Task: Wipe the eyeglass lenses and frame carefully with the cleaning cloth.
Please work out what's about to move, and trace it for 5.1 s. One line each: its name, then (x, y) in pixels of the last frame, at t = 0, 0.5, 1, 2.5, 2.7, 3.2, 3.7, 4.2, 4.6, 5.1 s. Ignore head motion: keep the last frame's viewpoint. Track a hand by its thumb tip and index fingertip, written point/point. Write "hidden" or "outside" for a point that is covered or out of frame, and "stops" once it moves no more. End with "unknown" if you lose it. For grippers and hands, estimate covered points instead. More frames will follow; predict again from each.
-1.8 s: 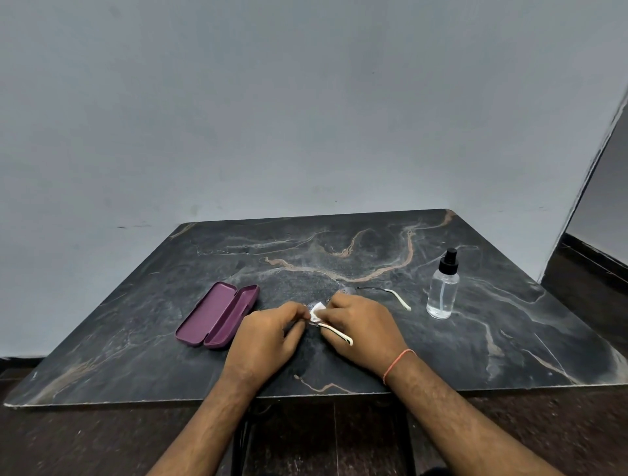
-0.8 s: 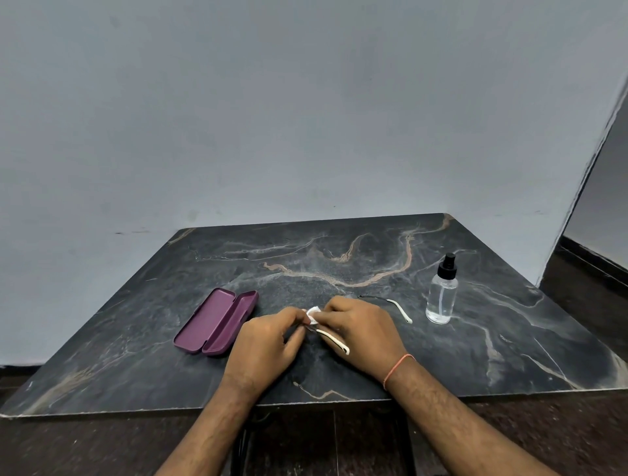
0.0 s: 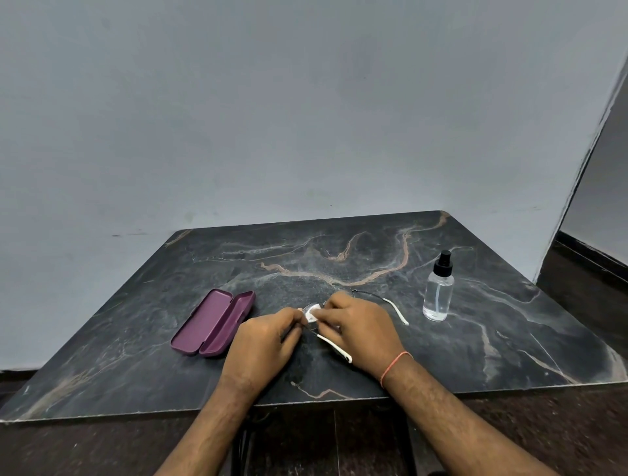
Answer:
white cleaning cloth: (312, 312) (310, 323) (311, 315) (313, 321) (322, 309) (324, 311) (312, 319) (311, 315) (328, 304) (320, 306)
left hand: (298, 330)/(301, 321) (297, 328)/(300, 321) (299, 331)/(303, 322) (299, 331)/(301, 323) (301, 331)/(303, 324) (301, 332)/(304, 323) (301, 331)/(303, 324) (299, 330)/(300, 323) (298, 325)/(297, 318) (294, 318)/(296, 296)
right hand: (316, 321)/(315, 319) (311, 328)/(307, 325) (311, 323)/(306, 318) (313, 323)/(314, 322) (320, 310)/(327, 312) (321, 314)/(327, 314) (312, 321)/(312, 319) (314, 317)/(313, 313) (326, 301)/(328, 303) (327, 314)/(329, 313)

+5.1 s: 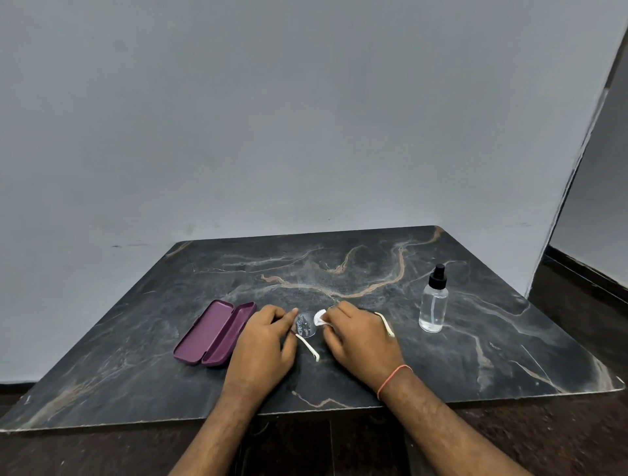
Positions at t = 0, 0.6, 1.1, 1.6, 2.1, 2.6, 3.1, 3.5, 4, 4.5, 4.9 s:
white cleaning cloth: (320, 317) (336, 315) (333, 318) (336, 320) (338, 321) (335, 316) (334, 311) (333, 312) (335, 317) (342, 320) (337, 318)
right hand: (327, 325)/(329, 323) (338, 324)/(347, 321) (336, 318)/(338, 319) (339, 318)/(343, 323) (343, 317)/(348, 325) (339, 314)/(342, 316) (336, 307)/(335, 305) (334, 307)/(334, 307) (335, 314)/(336, 314) (345, 318)/(349, 322) (339, 316)/(339, 317)

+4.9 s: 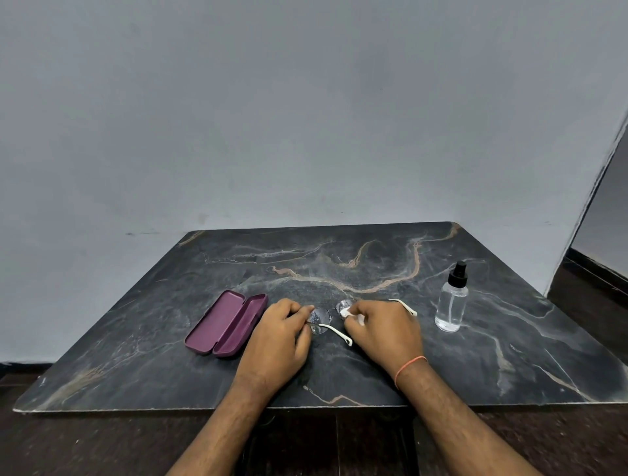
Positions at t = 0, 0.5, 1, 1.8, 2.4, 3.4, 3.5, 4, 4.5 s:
wire-framed eyeglasses: (332, 313) (331, 313) (319, 301) (310, 306) (318, 317) (309, 312) stops
white cleaning cloth: (350, 313) (352, 316) (336, 334) (355, 312) (346, 300) (339, 299) stops
left hand: (307, 323)/(313, 305) (307, 323)/(311, 305) (285, 302)/(289, 286) (325, 297)/(328, 283) (331, 299)/(334, 286) (337, 298)/(344, 287) (339, 299)/(348, 291) (343, 301)/(349, 293) (350, 299)/(350, 291)
right hand: (353, 311)/(352, 312) (354, 314)/(353, 314) (339, 337)/(342, 338) (354, 304)/(355, 306) (345, 296)/(344, 289) (342, 303)/(339, 293) (344, 301)/(339, 289) (344, 302)/(340, 291) (343, 307)/(337, 293)

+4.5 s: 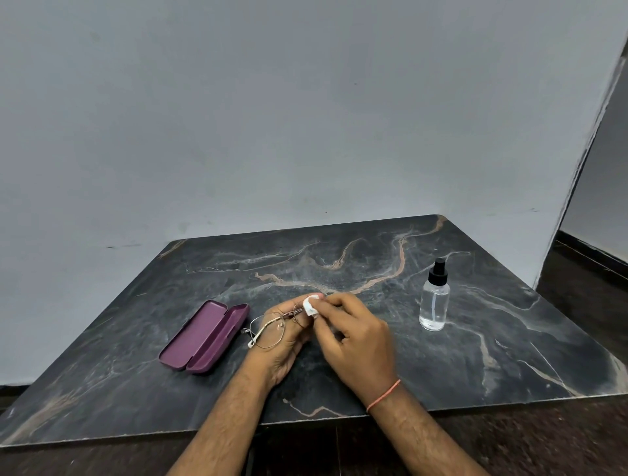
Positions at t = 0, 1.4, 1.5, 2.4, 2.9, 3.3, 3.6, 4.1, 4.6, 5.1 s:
wire-framed eyeglasses: (286, 322) (279, 322) (279, 321) (271, 325) (271, 325) (271, 325) (288, 315) (289, 321) (286, 323) (299, 321)
white cleaning cloth: (312, 305) (276, 326) (271, 324) (272, 319) (275, 318) (276, 318) (261, 342) (316, 307) (305, 312) (350, 300)
left hand: (326, 305)/(327, 296) (309, 314)/(319, 301) (306, 325)/(317, 323) (316, 308)/(341, 308) (295, 299)/(301, 295) (315, 298)/(317, 307) (268, 315)/(275, 305) (322, 306)/(325, 294) stops
right hand: (320, 314)/(313, 300) (292, 329)/(280, 313) (286, 330)/(273, 313) (289, 320)/(277, 309) (289, 318)/(278, 306) (287, 319)/(278, 309) (274, 342)/(262, 332) (323, 311)/(317, 301) (314, 320)/(306, 307) (352, 296)/(348, 287)

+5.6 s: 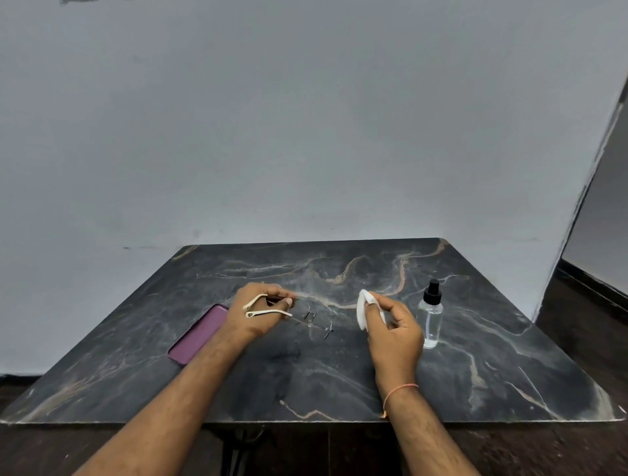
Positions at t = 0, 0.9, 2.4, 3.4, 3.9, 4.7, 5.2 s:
wire-framed eyeglasses: (304, 318) (298, 316) (325, 316) stops
white cleaning cloth: (366, 309) (303, 329) (320, 320) (306, 326) (341, 315) (336, 310) (339, 309)
left hand: (286, 303)/(293, 298) (284, 312)/(287, 325) (294, 327)/(299, 315) (288, 320)/(289, 313) (287, 324)/(287, 316) (292, 328)/(293, 319) (292, 329)/(293, 321)
right hand: (369, 301)/(372, 294) (318, 334)/(312, 326) (322, 323)/(324, 325) (311, 331)/(310, 329) (340, 314)/(340, 312) (339, 309)/(339, 305) (340, 310)/(341, 307)

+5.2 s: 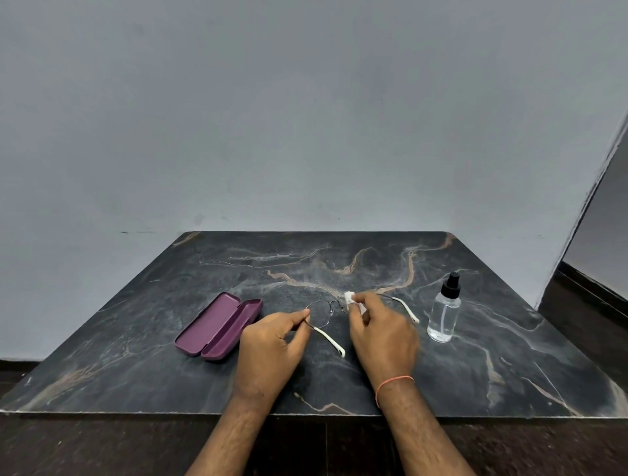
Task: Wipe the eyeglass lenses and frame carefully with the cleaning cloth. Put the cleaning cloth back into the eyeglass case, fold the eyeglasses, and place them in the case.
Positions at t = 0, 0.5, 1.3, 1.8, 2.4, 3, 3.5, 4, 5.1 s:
wire-framed eyeglasses: (335, 307) (334, 308) (332, 305) (331, 312) (331, 320) (331, 320) (332, 309) stops
white cleaning cloth: (353, 301) (349, 306) (355, 305) (352, 321) (399, 349) (404, 345) (406, 346) (405, 342) (319, 326)
left hand: (306, 321)/(307, 312) (303, 321)/(304, 309) (303, 319)/(303, 309) (299, 318)/(300, 308) (299, 319)/(299, 311) (300, 313)/(305, 308) (298, 327)/(308, 312) (297, 315)/(301, 312) (304, 329)/(302, 328)
right hand: (355, 303)/(355, 300) (350, 307)/(351, 303) (358, 304)/(359, 302) (352, 312)/(353, 310) (398, 343)/(401, 352) (408, 338)/(409, 341) (408, 335)/(411, 343) (411, 338)/(412, 335) (321, 349)/(331, 333)

